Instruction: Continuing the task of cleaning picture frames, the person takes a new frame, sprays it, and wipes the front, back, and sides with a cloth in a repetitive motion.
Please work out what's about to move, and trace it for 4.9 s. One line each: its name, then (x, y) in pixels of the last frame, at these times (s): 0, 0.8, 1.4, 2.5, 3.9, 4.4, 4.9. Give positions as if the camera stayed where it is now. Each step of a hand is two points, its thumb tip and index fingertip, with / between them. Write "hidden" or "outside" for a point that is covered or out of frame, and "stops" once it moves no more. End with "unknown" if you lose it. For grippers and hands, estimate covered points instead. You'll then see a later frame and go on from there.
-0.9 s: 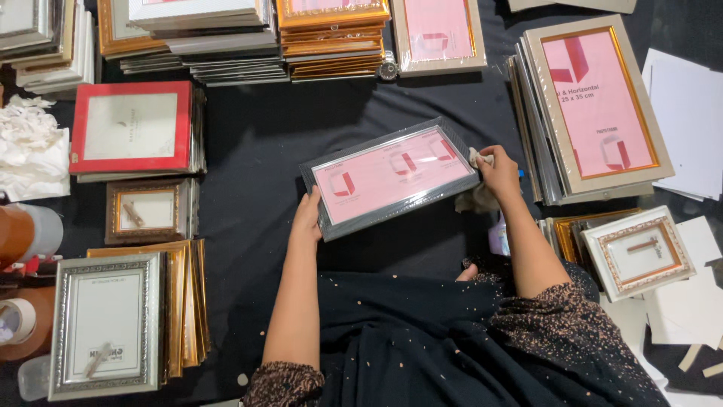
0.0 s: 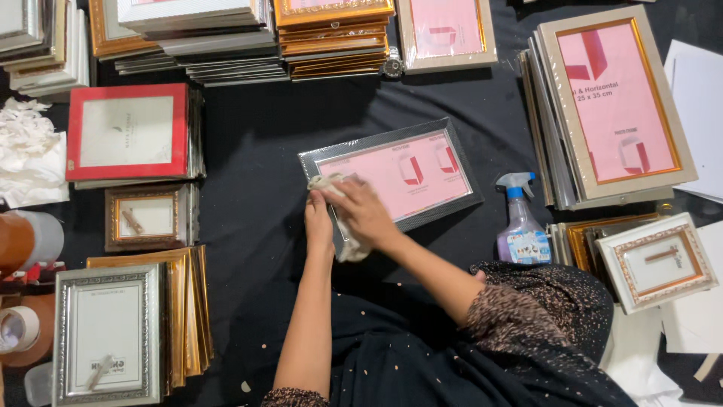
dark-bordered picture frame with pink insert: (391, 184) (391, 186) (390, 186) (391, 187) (374, 206) (371, 209) (369, 197)
off-white wiping cloth: (342, 215) (370, 157) (356, 206) (439, 144) (428, 151) (425, 138) (376, 187)
left hand: (315, 185)/(319, 186) (311, 193)/(317, 192) (311, 191)/(317, 189) (316, 185)/(323, 188) (295, 194)/(308, 201) (302, 194)/(313, 207) (290, 205)/(301, 212)
right hand: (341, 208)/(323, 191) (376, 167)/(358, 153) (355, 225)/(334, 208) (440, 143)/(442, 125) (433, 156)/(433, 139) (434, 153)/(417, 130) (386, 211)/(370, 197)

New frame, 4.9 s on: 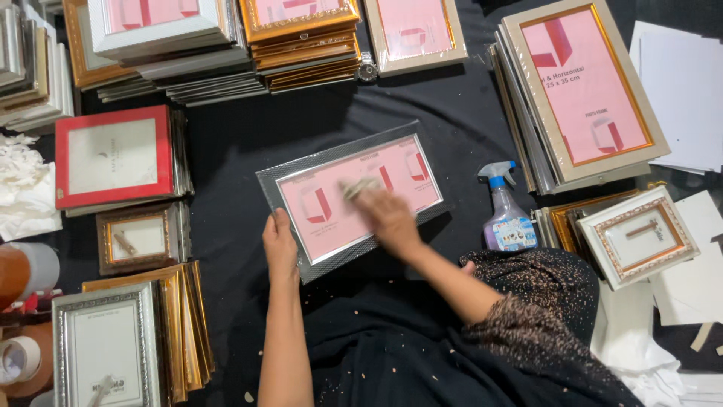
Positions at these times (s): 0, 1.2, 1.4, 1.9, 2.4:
dark-bordered picture frame with pink insert: (355, 199) (386, 182) (365, 184) (344, 218) (425, 163)
off-white wiping cloth: (359, 189) hidden hidden (428, 182) hidden
left hand: (278, 214)/(290, 220) (283, 178)/(287, 166) (226, 192)/(250, 159) (229, 201)/(217, 187) (302, 168)/(300, 166)
right hand: (372, 211)/(354, 199) (469, 205)/(465, 187) (451, 204)/(447, 188) (464, 200)/(428, 217) (514, 198)/(511, 179)

